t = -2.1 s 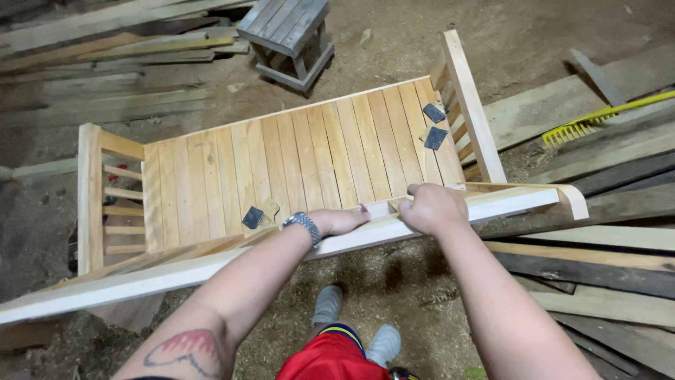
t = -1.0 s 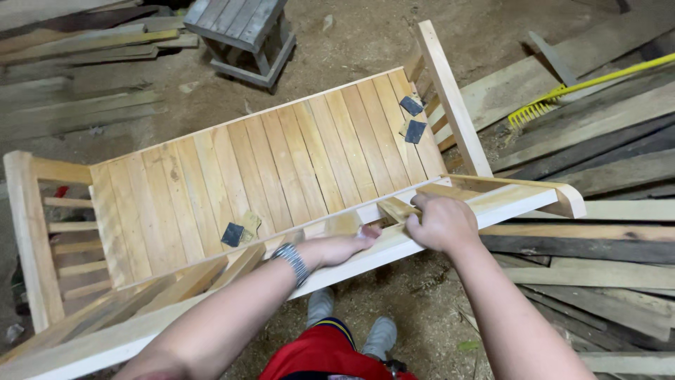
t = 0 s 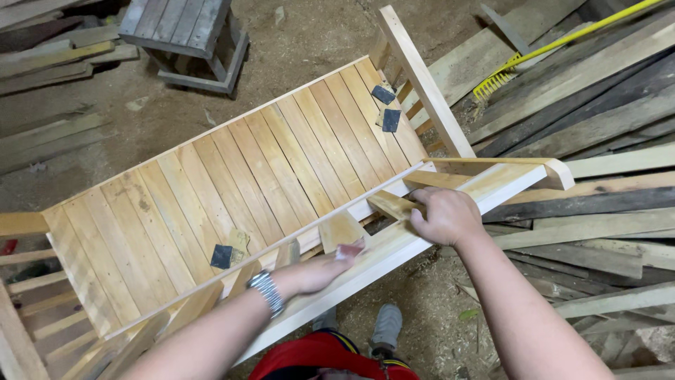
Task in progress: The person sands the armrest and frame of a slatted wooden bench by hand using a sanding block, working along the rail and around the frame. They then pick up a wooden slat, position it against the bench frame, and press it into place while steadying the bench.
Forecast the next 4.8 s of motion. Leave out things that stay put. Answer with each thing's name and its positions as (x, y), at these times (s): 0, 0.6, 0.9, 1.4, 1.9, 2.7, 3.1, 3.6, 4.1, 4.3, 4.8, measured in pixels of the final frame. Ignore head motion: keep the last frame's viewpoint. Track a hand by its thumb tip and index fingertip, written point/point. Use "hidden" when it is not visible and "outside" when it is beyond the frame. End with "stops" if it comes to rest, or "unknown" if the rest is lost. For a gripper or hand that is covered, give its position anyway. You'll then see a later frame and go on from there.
reddish folded sandpaper: (349, 251) (371, 262) (390, 235) (412, 230) (439, 208) (452, 182) (450, 185) (453, 183) (477, 174) (471, 183) (466, 181)
left hand: (351, 259)/(358, 246) (375, 271)/(389, 247) (397, 242)/(402, 226) (419, 235)/(422, 217) (445, 214)/(440, 202) (467, 186)/(460, 189) (463, 190)/(457, 192) (469, 184)/(462, 181) (489, 178)/(482, 172) (479, 186)/(473, 184) (476, 180)/(475, 181)
right hand: (415, 213)/(415, 197) (415, 203)/(419, 196) (418, 199)/(421, 192) (441, 187)/(438, 181) (498, 170)/(496, 162) (502, 154)/(502, 145) (504, 153)/(504, 148) (527, 141)/(521, 131) (543, 143)/(541, 149) stops

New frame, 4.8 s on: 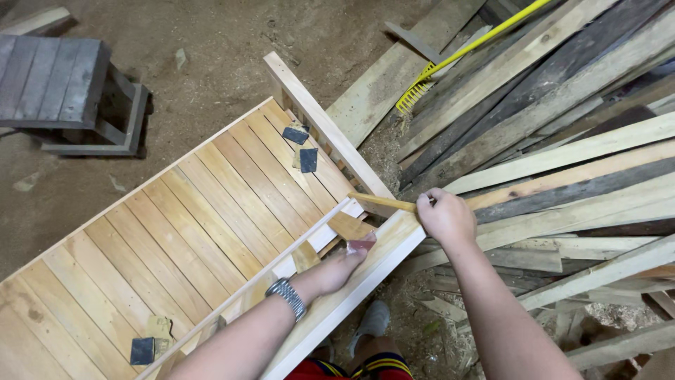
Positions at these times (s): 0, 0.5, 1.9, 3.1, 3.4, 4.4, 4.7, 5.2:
reddish folded sandpaper: (360, 246) (365, 233) (352, 240) (368, 248) (390, 238) (418, 226) (422, 203) (421, 220)
left hand: (365, 248)/(371, 240) (370, 237)/(377, 232) (356, 247)/(359, 242) (375, 255)/(373, 235) (400, 242)/(394, 223) (424, 229)/(424, 211) (433, 206)/(437, 202) (429, 221)/(426, 208)
right hand: (422, 197)/(425, 198) (423, 197)/(426, 199) (421, 197)/(425, 199) (425, 188)/(428, 198) (439, 179)/(433, 195) (461, 177)/(440, 183) (466, 180)/(441, 180) (470, 180)/(463, 167)

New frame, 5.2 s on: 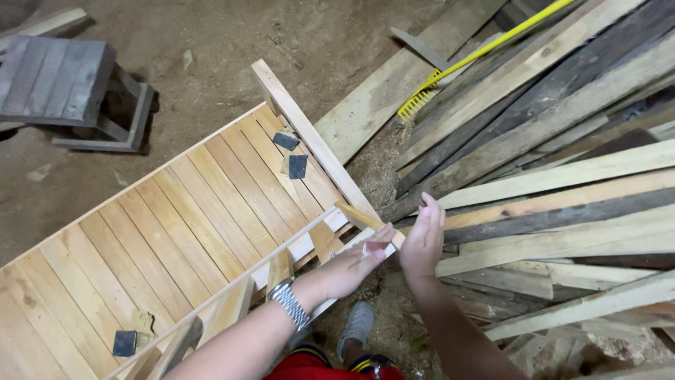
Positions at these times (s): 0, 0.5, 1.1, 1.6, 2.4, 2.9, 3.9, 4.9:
reddish folded sandpaper: (376, 247) (388, 230) (378, 224) (379, 222) (373, 228) (376, 238) (386, 221) (367, 230)
left hand: (379, 251)/(386, 233) (394, 234)/(399, 220) (387, 231)/(394, 218) (387, 227)/(396, 218) (380, 235)/(388, 223) (373, 244)/(385, 235) (396, 229)/(401, 223) (372, 235)/(377, 231)
right hand: (427, 210)/(425, 194) (427, 208)/(422, 193) (424, 206)/(420, 193) (428, 208)/(421, 192) (427, 208)/(422, 192) (428, 207)/(422, 192) (446, 215)/(420, 206) (418, 209)/(400, 207)

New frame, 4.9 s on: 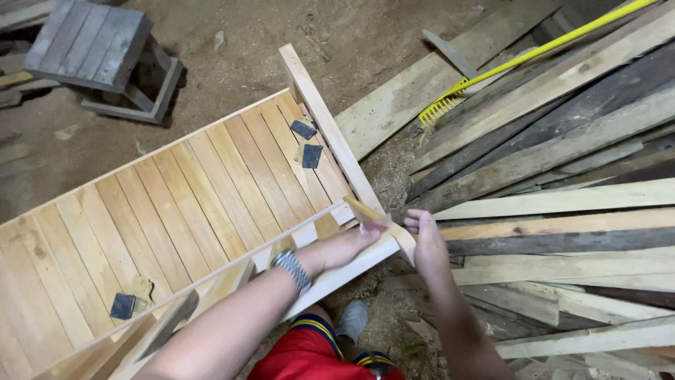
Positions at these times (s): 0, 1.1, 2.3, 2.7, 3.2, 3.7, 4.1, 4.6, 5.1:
reddish folded sandpaper: (371, 226) (360, 220) (364, 221) (363, 212) (362, 210) (363, 208) (370, 204) (365, 209) (359, 208)
left hand: (375, 231)/(382, 229) (360, 223)/(368, 223) (362, 223)/(370, 225) (365, 213)/(375, 218) (367, 212)/(372, 215) (370, 207)/(376, 211) (376, 203)/(383, 206) (369, 211)/(380, 215) (363, 208)/(369, 209)
right hand: (427, 212)/(409, 208) (396, 202)/(396, 209) (396, 198)/(395, 210) (403, 198)/(383, 213) (417, 208)/(392, 213) (411, 208)/(390, 211) (411, 207)/(387, 212) stops

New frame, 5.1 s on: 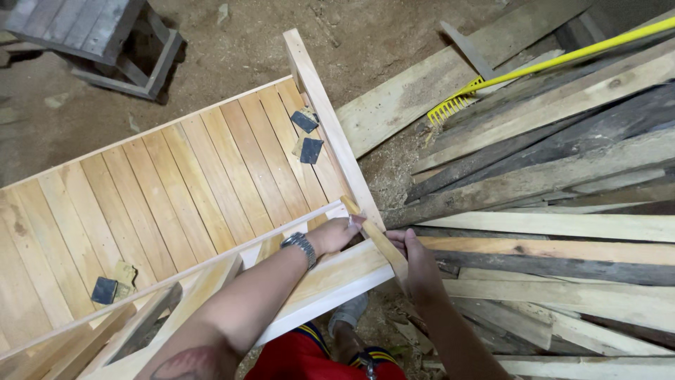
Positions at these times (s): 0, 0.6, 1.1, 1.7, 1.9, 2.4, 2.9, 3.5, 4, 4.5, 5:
reddish folded sandpaper: (355, 221) (353, 221) (351, 220) (341, 218) (340, 217) (347, 219) (333, 218) (294, 181) (331, 206) stops
left hand: (361, 222)/(366, 221) (355, 226)/(362, 225) (349, 240)/(362, 226) (338, 235)/(357, 219) (330, 236)/(356, 224) (337, 239)/(358, 225) (329, 223)/(340, 216) (318, 191)/(324, 193) (329, 214)/(344, 212) (336, 211)/(343, 212) (335, 211)/(344, 209)
right hand: (409, 234)/(382, 236) (391, 236)/(376, 230) (392, 253)/(388, 245) (385, 247)/(387, 243) (378, 249)/(386, 240) (372, 245)/(383, 238) (376, 243)/(387, 229) (375, 240)/(386, 231) (376, 242)/(387, 235) (369, 237)/(381, 231) (343, 242)/(347, 245)

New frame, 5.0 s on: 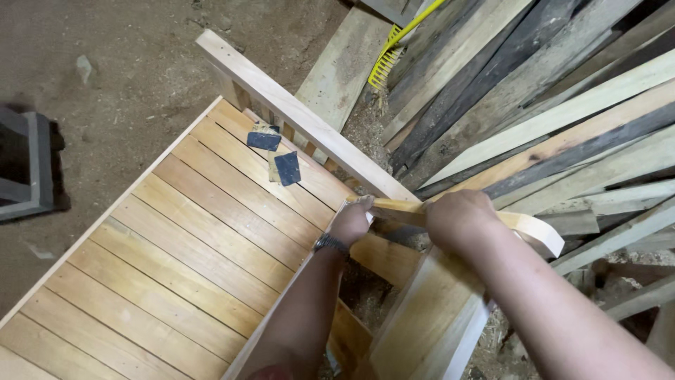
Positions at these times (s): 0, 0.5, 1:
reddish folded sandpaper: (362, 205) (354, 201) (349, 196)
left hand: (369, 202)/(374, 195) (360, 201)/(365, 196) (354, 200)/(359, 195)
right hand: (438, 222)/(436, 224) (434, 230)/(435, 226) (425, 231)/(435, 223)

